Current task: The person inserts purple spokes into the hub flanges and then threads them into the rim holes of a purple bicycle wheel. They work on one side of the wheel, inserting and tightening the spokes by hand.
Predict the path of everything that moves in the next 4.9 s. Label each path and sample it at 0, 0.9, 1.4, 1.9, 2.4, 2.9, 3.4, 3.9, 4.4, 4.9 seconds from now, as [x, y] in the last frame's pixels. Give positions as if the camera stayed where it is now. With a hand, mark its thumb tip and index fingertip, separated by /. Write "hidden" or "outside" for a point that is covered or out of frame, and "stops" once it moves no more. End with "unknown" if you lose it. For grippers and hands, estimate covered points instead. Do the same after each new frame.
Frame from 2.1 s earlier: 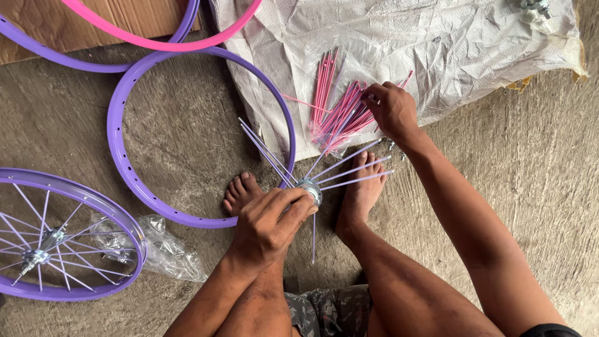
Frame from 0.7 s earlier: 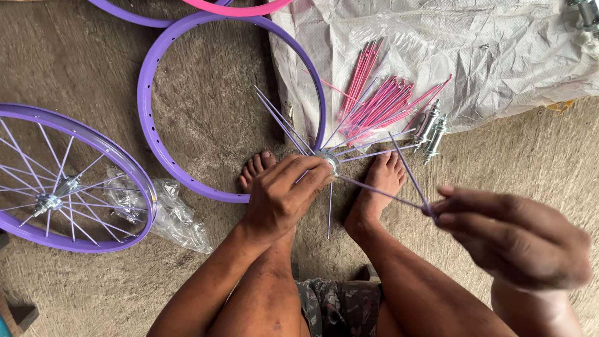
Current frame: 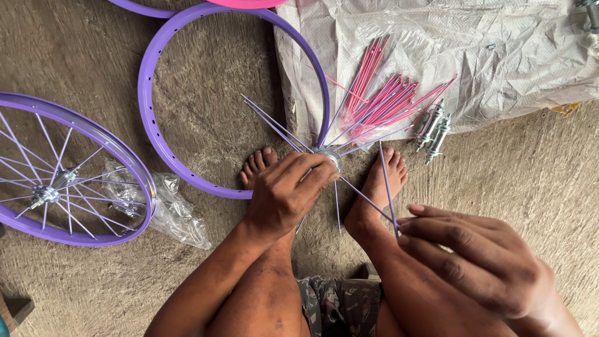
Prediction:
silver wheel hub with purple spokes: [327, 161] [340, 167] [342, 170] [342, 172] [344, 172] [337, 165] [343, 164] [344, 167] [337, 160] [328, 154]
purple spoke: [387, 187] [387, 183] [408, 197] [390, 199] [357, 189] [365, 188] [373, 187] [377, 181] hidden hidden
left hand: [337, 178]/[334, 165] [350, 188]/[348, 172] [341, 191]/[349, 178] [344, 191]/[351, 179] [338, 188]/[345, 176] [346, 180]/[343, 167] [346, 184]/[347, 170] [345, 185]/[353, 173] [341, 180]/[343, 166] [341, 173]/[341, 160]
right hand: [420, 269]/[408, 233] [429, 226]/[446, 218] [456, 221]/[457, 210] [417, 215]/[436, 206] [379, 214]/[365, 191] [353, 197]/[349, 176] [380, 190]/[392, 186] [382, 185]/[397, 177] [368, 185]/[370, 173] [337, 185]/[337, 145]

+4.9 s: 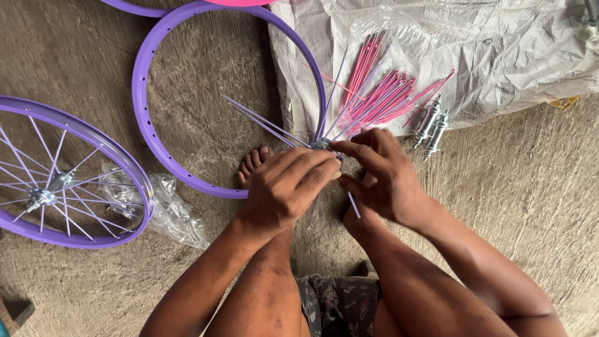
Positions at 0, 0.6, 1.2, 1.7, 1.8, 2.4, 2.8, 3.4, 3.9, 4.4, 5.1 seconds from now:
silver wheel hub with purple spokes: [325, 153] [322, 155] [316, 158] [314, 155] [317, 156] [320, 156] [323, 161] [328, 167] [323, 159] [301, 156] [326, 185]
purple spoke: hidden hidden hidden hidden [390, 131] [394, 181] [380, 188] [342, 172] hidden hidden hidden
left hand: [338, 172]/[338, 158] [330, 171]/[326, 159] [320, 177]/[317, 164] [319, 173]/[317, 159] [322, 174]/[320, 161] [332, 180]/[328, 164] [335, 182]/[331, 168] [330, 180]/[331, 169] [331, 180]/[329, 166] [311, 180]/[306, 171] [330, 205]/[326, 187]
right hand: [335, 184]/[334, 143] [415, 91]/[421, 73] [400, 92]/[401, 88] [417, 125]/[419, 121] [427, 133]/[430, 123] [428, 195]/[432, 187] [420, 209]/[423, 198] [347, 212]/[350, 187] [370, 157]/[378, 145] [381, 103]/[386, 90] [384, 91]/[387, 93]

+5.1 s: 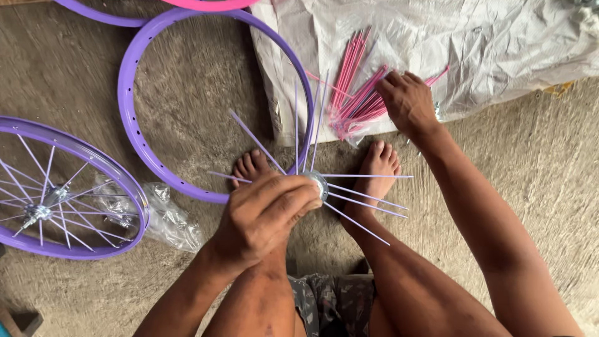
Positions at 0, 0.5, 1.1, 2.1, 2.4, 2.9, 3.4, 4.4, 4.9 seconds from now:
silver wheel hub with purple spokes: [314, 187] [314, 179] [311, 178] [310, 178] [301, 174] [303, 179] [308, 181] [302, 178] [301, 177]
purple spoke: hidden hidden hidden hidden hidden hidden hidden [398, 115] [410, 113]
left hand: [319, 207]/[313, 190] [323, 201]/[319, 186] [320, 201]/[315, 185] [320, 201]/[316, 186] [310, 195]/[306, 179] [312, 198]/[308, 182] [317, 201]/[314, 186] [312, 196]/[308, 181] [311, 194]/[307, 179]
right hand: [375, 86]/[379, 87] [372, 76]/[374, 72] [377, 94]/[380, 90] [376, 84]/[376, 88] [382, 90]/[390, 101] [400, 103]/[398, 102] [378, 91]/[377, 94] [430, 135]/[419, 132] [452, 130]/[440, 123]

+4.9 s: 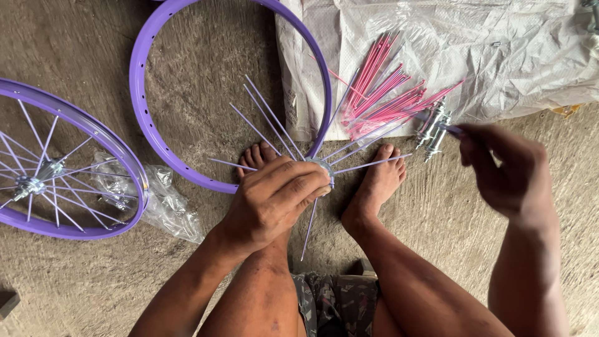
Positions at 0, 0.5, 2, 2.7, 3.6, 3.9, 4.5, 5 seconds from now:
silver wheel hub with purple spokes: [319, 172] [319, 171] [325, 173] [323, 168] [319, 162] [321, 164] [327, 172] [328, 187]
purple spoke: [426, 120] [371, 188] [367, 187] [351, 202] [317, 202] [312, 196] [317, 194] [311, 192]
purple spoke: [429, 118] [376, 184] [396, 190] [356, 177] [347, 168] hidden hidden hidden
left hand: [327, 191]/[326, 175] [328, 191]/[324, 176] [339, 193]/[339, 181] [323, 185]/[332, 172] [307, 178]/[325, 164] [312, 179]/[328, 164] [323, 186]/[328, 170] [321, 185]/[323, 170]
right hand: [466, 140]/[455, 132] [428, 231]/[408, 191] [423, 214]/[429, 197] [381, 215]/[372, 194] [353, 175]/[344, 151] [342, 175]/[338, 159] [347, 178]/[338, 166] [352, 190]/[346, 173]

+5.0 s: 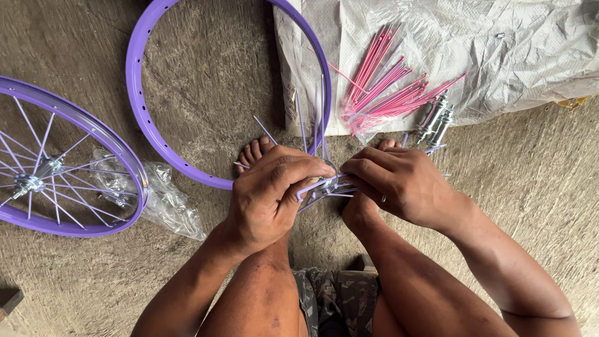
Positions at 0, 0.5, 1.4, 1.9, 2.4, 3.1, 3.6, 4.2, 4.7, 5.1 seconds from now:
silver wheel hub with purple spokes: [328, 183] [328, 179] [331, 197] [336, 188] [308, 149] [303, 148] [311, 155] [327, 165] [331, 166] [315, 155]
purple spoke: [311, 188] [329, 200] hidden hidden hidden hidden hidden hidden hidden hidden
purple spoke: hidden hidden hidden hidden hidden [432, 85] [463, 173] [408, 200] hidden hidden
left hand: [320, 181]/[322, 166] [329, 190]/[335, 180] [342, 203]/[348, 183] [347, 206]/[338, 171] [314, 172]/[313, 143] [310, 165]/[309, 140] [316, 168]/[318, 142] [335, 182]/[336, 157] [339, 180]/[340, 154] [320, 173]/[332, 157]
right hand: [353, 186]/[347, 168] [355, 174]/[348, 169] [346, 205]/[354, 197] [348, 211]/[351, 197] [452, 111]/[444, 101] [419, 109]/[414, 93] [437, 162]/[420, 154] [366, 192]/[374, 181] [379, 185]/[389, 168] [408, 91]/[408, 91]

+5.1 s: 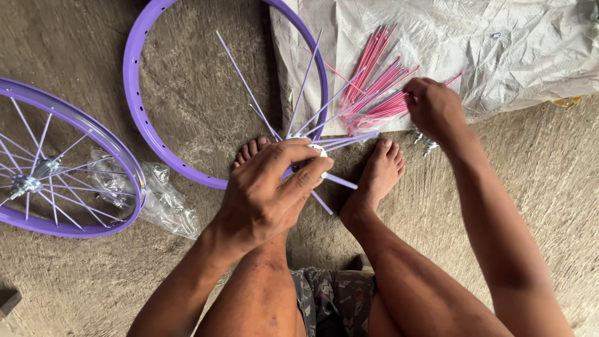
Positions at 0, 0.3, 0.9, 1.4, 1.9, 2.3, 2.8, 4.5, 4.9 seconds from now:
silver wheel hub with purple spokes: [311, 154] [306, 160] [306, 161] [311, 159] [320, 162] [324, 163] [323, 160] [329, 165] [325, 165]
purple spoke: hidden hidden hidden [441, 115] [423, 181] [391, 208] [338, 182] hidden hidden
left hand: [317, 173]/[328, 157] [313, 183]/[318, 168] [316, 183]/[319, 166] [313, 179]/[318, 162] [327, 185]/[334, 169] [329, 184]/[333, 170] [330, 184]/[332, 163] [336, 187]/[341, 176] [330, 187]/[337, 177]
right hand: [405, 91]/[405, 91] [386, 80]/[390, 84] [393, 91]/[392, 91] [424, 127]/[418, 121] [363, 184]/[367, 173] [347, 205]/[344, 179] [350, 209]/[349, 186] unknown

